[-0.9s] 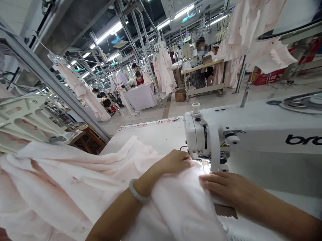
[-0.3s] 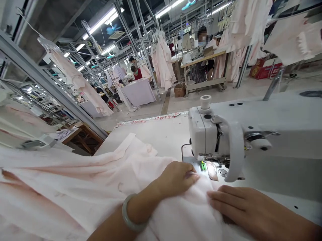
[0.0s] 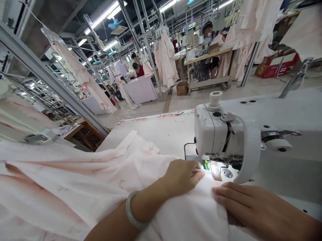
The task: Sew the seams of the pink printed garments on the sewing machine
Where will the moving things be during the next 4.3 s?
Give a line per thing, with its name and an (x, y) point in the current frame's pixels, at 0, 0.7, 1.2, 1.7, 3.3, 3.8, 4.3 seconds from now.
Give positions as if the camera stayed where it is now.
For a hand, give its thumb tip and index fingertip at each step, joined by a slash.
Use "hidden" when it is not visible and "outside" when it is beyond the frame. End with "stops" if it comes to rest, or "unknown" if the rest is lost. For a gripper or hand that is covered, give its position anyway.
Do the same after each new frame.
pink printed garment: (106, 182) (105, 184) (103, 187) (105, 182) (100, 198) (104, 194) (107, 187)
left hand: (202, 174)/(199, 175) (199, 175)/(199, 176) (200, 172)/(198, 171) (199, 166)/(199, 170) (201, 199)/(203, 207) (215, 215)/(220, 213) (223, 224)/(214, 189)
right hand: (235, 205)/(215, 197) (224, 195)/(210, 186) (223, 194)/(210, 188) (223, 188)/(212, 186) unknown

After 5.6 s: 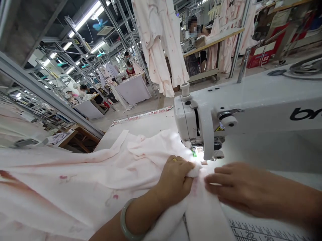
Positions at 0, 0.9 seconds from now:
right hand: (215, 188)/(211, 192) (214, 181)/(202, 189)

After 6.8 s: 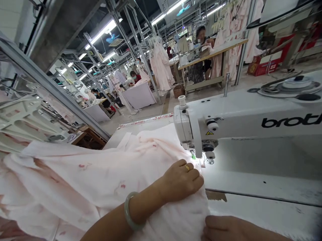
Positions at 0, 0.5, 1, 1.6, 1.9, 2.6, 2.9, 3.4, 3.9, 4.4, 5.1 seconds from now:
pink printed garment: (111, 175) (112, 174) (113, 171) (112, 170) (112, 170) (113, 169) (114, 168) (114, 167) stops
left hand: (195, 175)/(192, 183) (196, 174)/(199, 167) (193, 173)/(198, 165) (189, 171)/(196, 164) (190, 182)/(195, 181) (199, 175)/(197, 179) (196, 175)/(199, 175) (191, 168)/(195, 167) (200, 183)/(198, 174) (185, 163)/(174, 170) (193, 178)/(190, 172)

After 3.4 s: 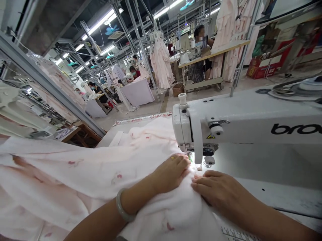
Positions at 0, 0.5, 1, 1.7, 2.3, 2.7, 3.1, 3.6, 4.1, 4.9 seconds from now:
pink printed garment: (106, 167) (106, 166) (105, 165) (106, 164) (107, 165) (107, 164) (106, 163) (108, 162) stops
left hand: (188, 171)/(192, 169) (197, 187)/(194, 177) (181, 165)/(170, 173) (189, 181)/(186, 175) (189, 181)/(195, 180) (189, 185)/(195, 185) (189, 178)/(193, 178) (185, 163)/(187, 168) (187, 174)/(191, 172) (179, 194)/(182, 179)
right hand: (200, 182)/(198, 196) (200, 174)/(192, 178) (198, 177)/(191, 180) (202, 187)/(194, 193) (204, 189)/(200, 198) (208, 178)/(197, 182) (204, 174)/(194, 174) (203, 168)/(205, 173) (202, 172)/(193, 170) (201, 202)/(192, 205)

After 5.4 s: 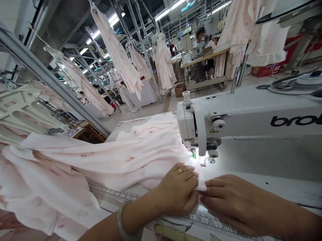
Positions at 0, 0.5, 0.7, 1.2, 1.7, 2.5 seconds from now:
left hand: (195, 191)/(199, 187) (188, 175)/(193, 172) (187, 174)/(192, 172) (198, 181)/(194, 183) (200, 182)/(195, 185) (189, 173)/(195, 169)
right hand: (208, 202)/(206, 211) (204, 191)/(194, 189) (205, 187)/(199, 188) (205, 189)/(204, 194) (206, 191)/(209, 198) (205, 173)/(199, 175)

